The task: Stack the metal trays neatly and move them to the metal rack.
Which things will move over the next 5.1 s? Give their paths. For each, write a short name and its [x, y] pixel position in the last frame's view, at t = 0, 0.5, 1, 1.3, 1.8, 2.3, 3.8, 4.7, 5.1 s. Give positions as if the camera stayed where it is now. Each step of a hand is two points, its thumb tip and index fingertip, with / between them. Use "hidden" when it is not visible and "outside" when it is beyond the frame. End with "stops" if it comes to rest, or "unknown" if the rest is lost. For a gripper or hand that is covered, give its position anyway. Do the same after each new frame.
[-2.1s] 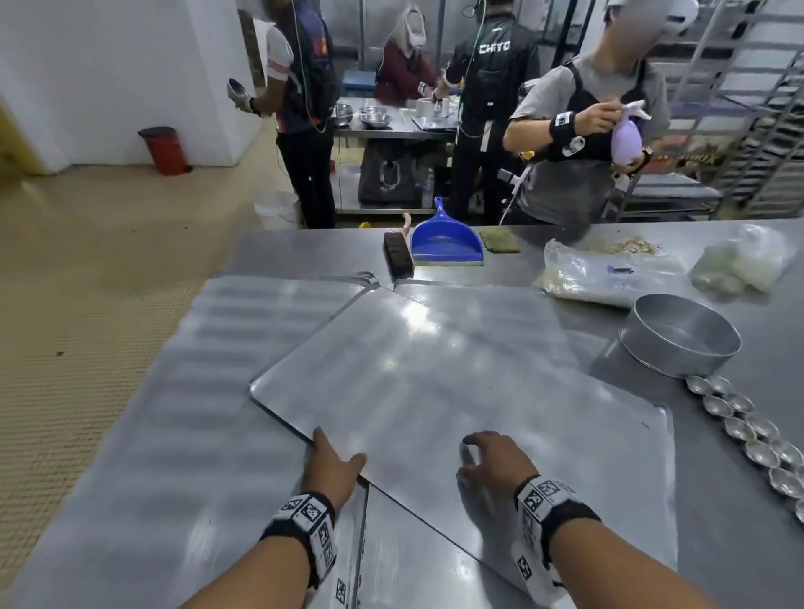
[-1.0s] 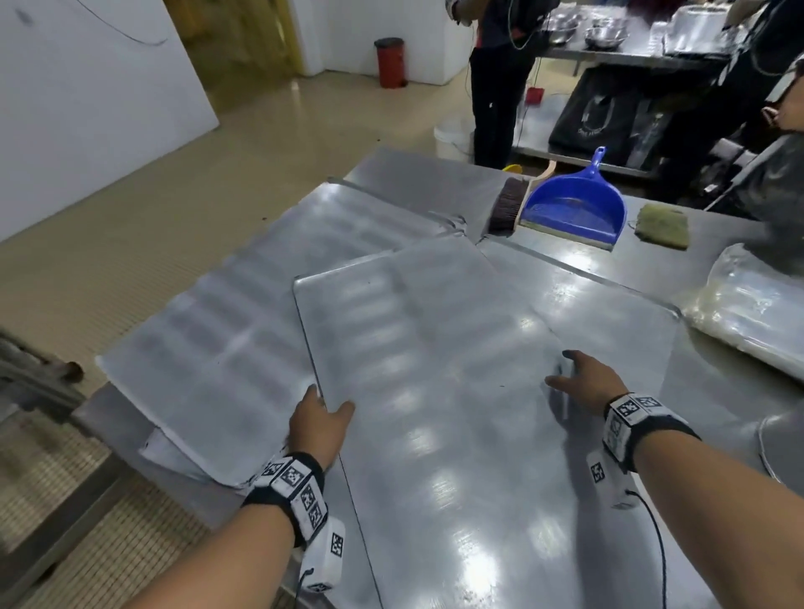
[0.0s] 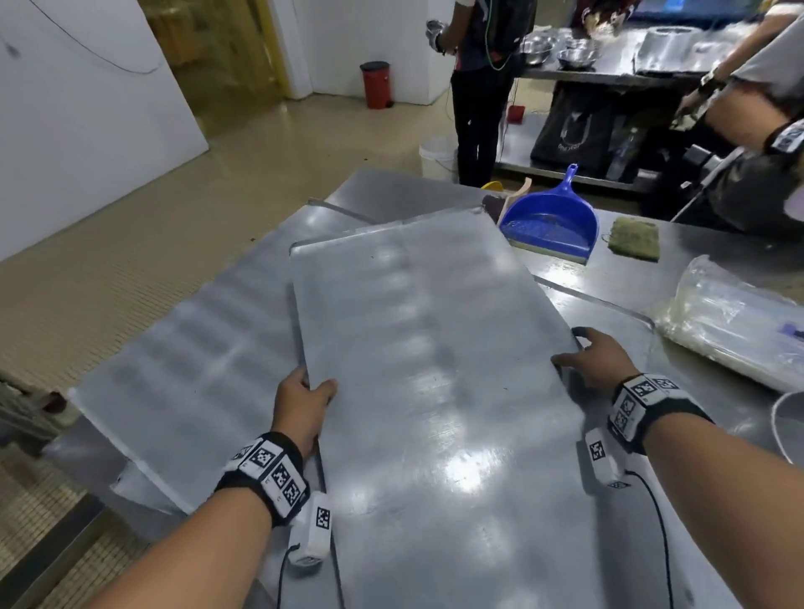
large flat metal tray: [442, 377] [467, 366] [483, 377] [480, 385] [464, 405] [462, 409] [457, 444] [419, 486] [392, 520]
left hand: [335, 383]/[334, 370] [372, 304]/[377, 290] [409, 303]/[404, 285] [408, 316]/[404, 293] [376, 351]/[369, 352] [372, 374]/[371, 357] [340, 565]/[341, 531] outside outside
right hand: [551, 361]/[567, 336] [604, 408]/[631, 385] [606, 453]/[615, 432] [597, 463]/[620, 449] [580, 490]/[597, 495] [589, 527]/[598, 518] outside outside outside

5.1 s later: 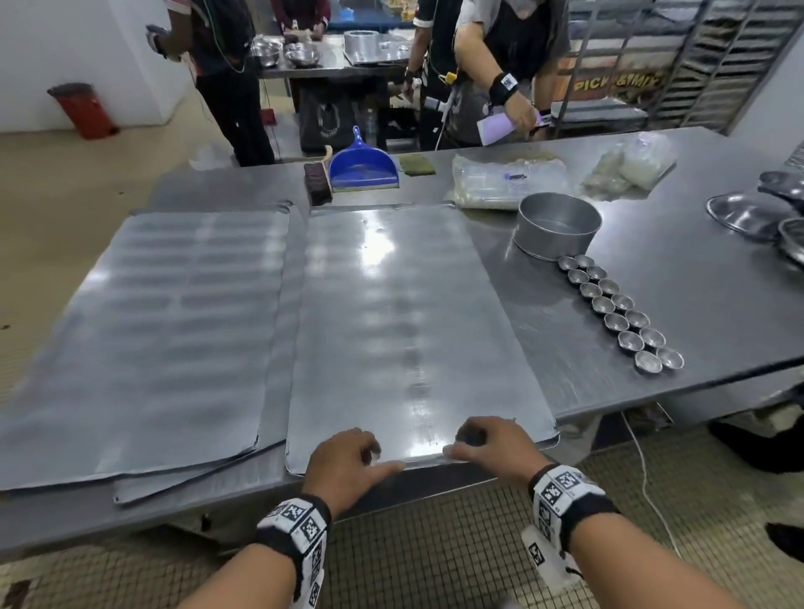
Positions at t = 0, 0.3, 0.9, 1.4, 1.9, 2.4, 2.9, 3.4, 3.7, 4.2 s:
large flat metal tray: [400, 314] [408, 321] [446, 336] [468, 348] [478, 356] [495, 369] [496, 368] [495, 366] [495, 366] [502, 371]
left hand: [402, 461]/[383, 451] [331, 429]/[296, 413] [377, 452]/[345, 448] [411, 482]/[371, 453] [403, 453]/[373, 459] [432, 483]/[407, 484] [429, 476]/[408, 487] [424, 471]/[407, 493] [423, 474]/[402, 492] [423, 479]/[401, 500]
right hand: [444, 448]/[458, 443] [517, 405]/[538, 381] [573, 444]/[581, 404] [591, 409]/[596, 411] [597, 436]/[595, 423] [624, 411]/[612, 415] [619, 411]/[616, 408] [622, 407]/[616, 409] [618, 416]/[622, 424] [629, 405]/[631, 403]

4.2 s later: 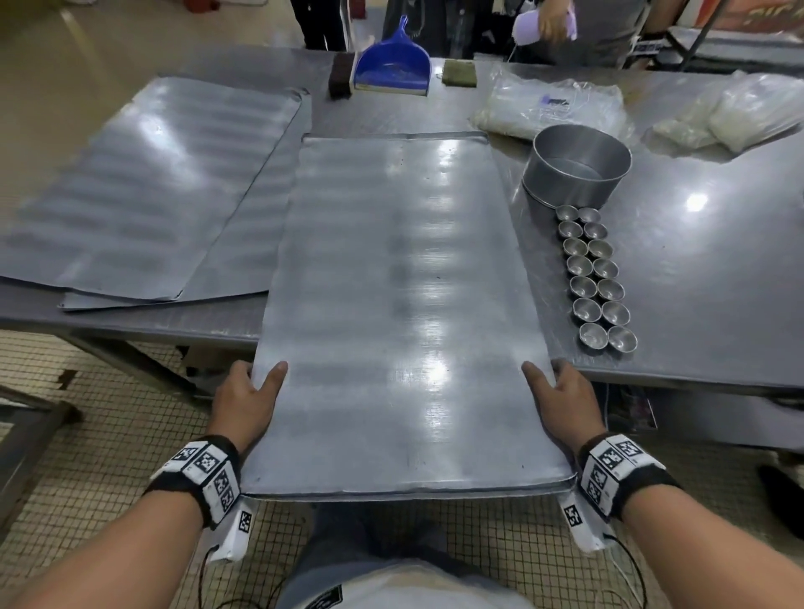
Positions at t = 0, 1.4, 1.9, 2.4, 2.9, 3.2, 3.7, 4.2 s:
large flat metal tray: [402, 291] outside outside outside outside outside outside outside
left hand: [284, 363]/[266, 376] outside outside outside outside outside outside outside
right hand: [527, 363]/[541, 367] [103, 100]/[129, 109] outside outside outside outside outside outside

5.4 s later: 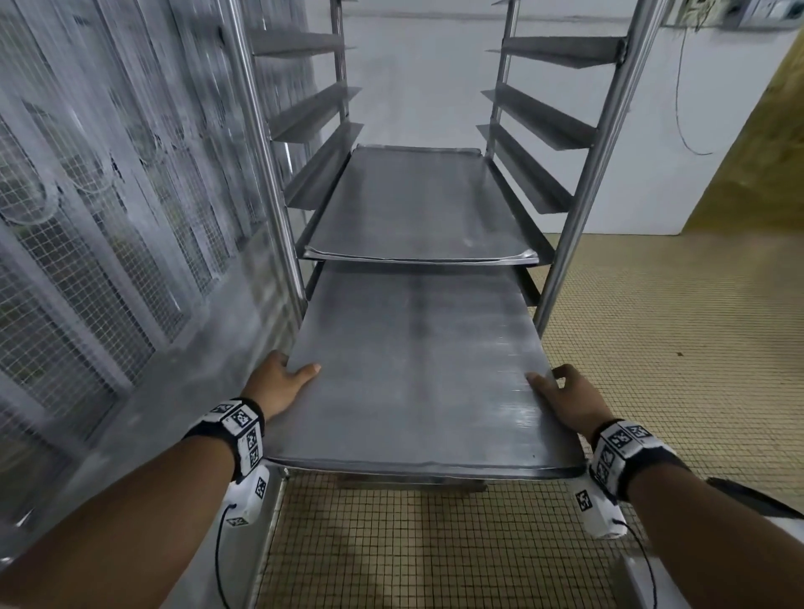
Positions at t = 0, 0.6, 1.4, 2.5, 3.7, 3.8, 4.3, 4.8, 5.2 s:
large flat metal tray: [421, 320] [426, 329] [413, 317] [417, 283] [419, 283] [419, 283] [419, 283] hidden hidden
left hand: [320, 365]/[289, 366] [374, 419]/[351, 382] [403, 434]/[397, 398] [402, 340]/[399, 335] [431, 369]/[424, 366] [458, 391]/[454, 390] outside outside outside
right hand: [528, 373]/[548, 380] [447, 435]/[470, 415] [430, 433]/[437, 410] [439, 337]/[438, 326] [454, 374]/[458, 369] [488, 403]/[489, 403] outside outside outside

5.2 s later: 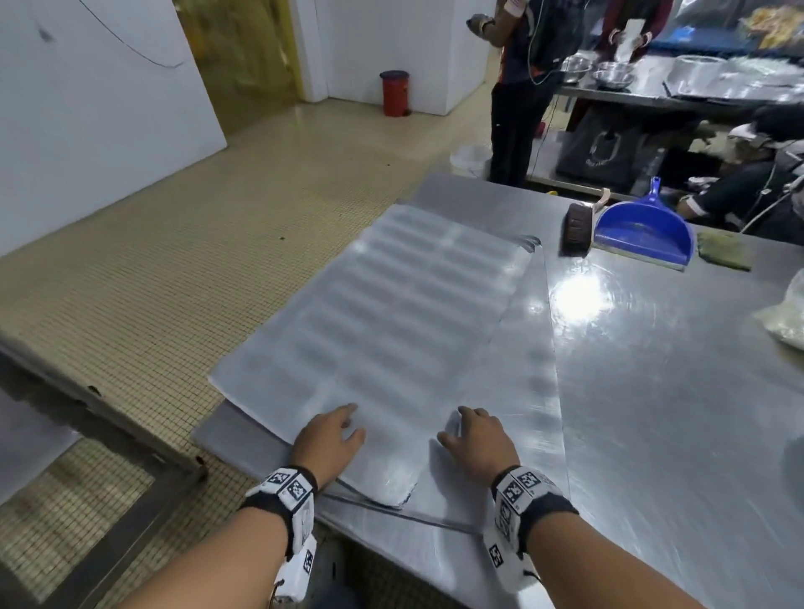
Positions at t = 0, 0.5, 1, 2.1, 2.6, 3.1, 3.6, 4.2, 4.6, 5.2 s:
large flat metal tray: [383, 333] [386, 330] [390, 324] [408, 325] [443, 333] [447, 337] [446, 335] [446, 335] [451, 335] [453, 336]
left hand: [364, 428]/[354, 402] [316, 339]/[309, 317] [317, 294]/[305, 281] [324, 295]/[321, 290] [352, 325]/[348, 319] [356, 338]/[352, 331] [352, 341]/[346, 332] [371, 301]/[364, 299] [373, 299]/[370, 292] [352, 349]/[346, 345]
right hand: [441, 430]/[455, 416] [441, 380]/[465, 375] [447, 364]/[463, 376] [496, 336]/[507, 325] [540, 345]/[547, 335] [552, 352]/[557, 346] [552, 376]/[557, 366] [538, 317]/[547, 315] [543, 320]/[555, 323] [549, 364]/[559, 369]

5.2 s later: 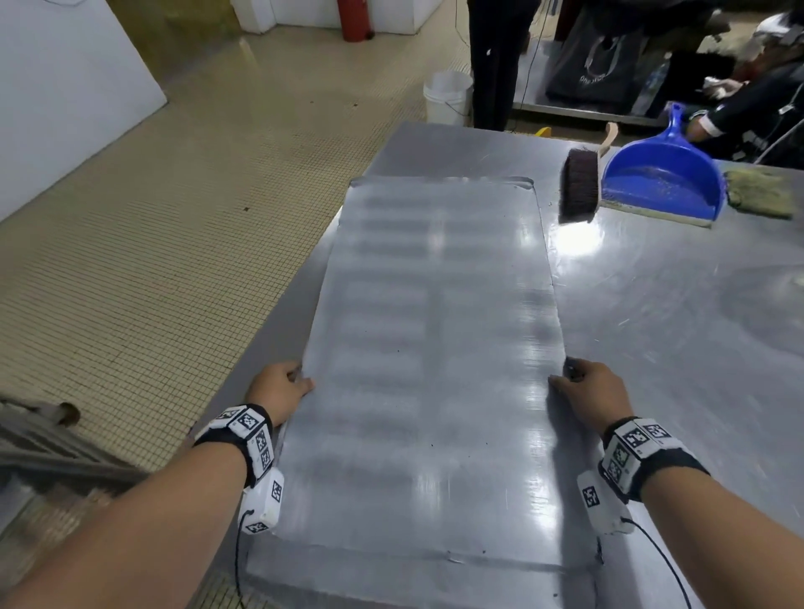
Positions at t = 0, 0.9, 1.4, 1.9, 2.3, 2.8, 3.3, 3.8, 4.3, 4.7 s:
large flat metal tray: [436, 345] [411, 357] [398, 378] [409, 422] [434, 496] [442, 510] [440, 504] [427, 511] [402, 551] [411, 587]
left hand: [313, 381]/[308, 374] [320, 504]/[305, 452] [369, 604]/[364, 558] outside outside outside outside outside/[254, 602] outside/[248, 605] outside
right hand: [554, 378]/[566, 381] [493, 523]/[505, 493] outside/[438, 570] outside outside outside outside outside outside outside

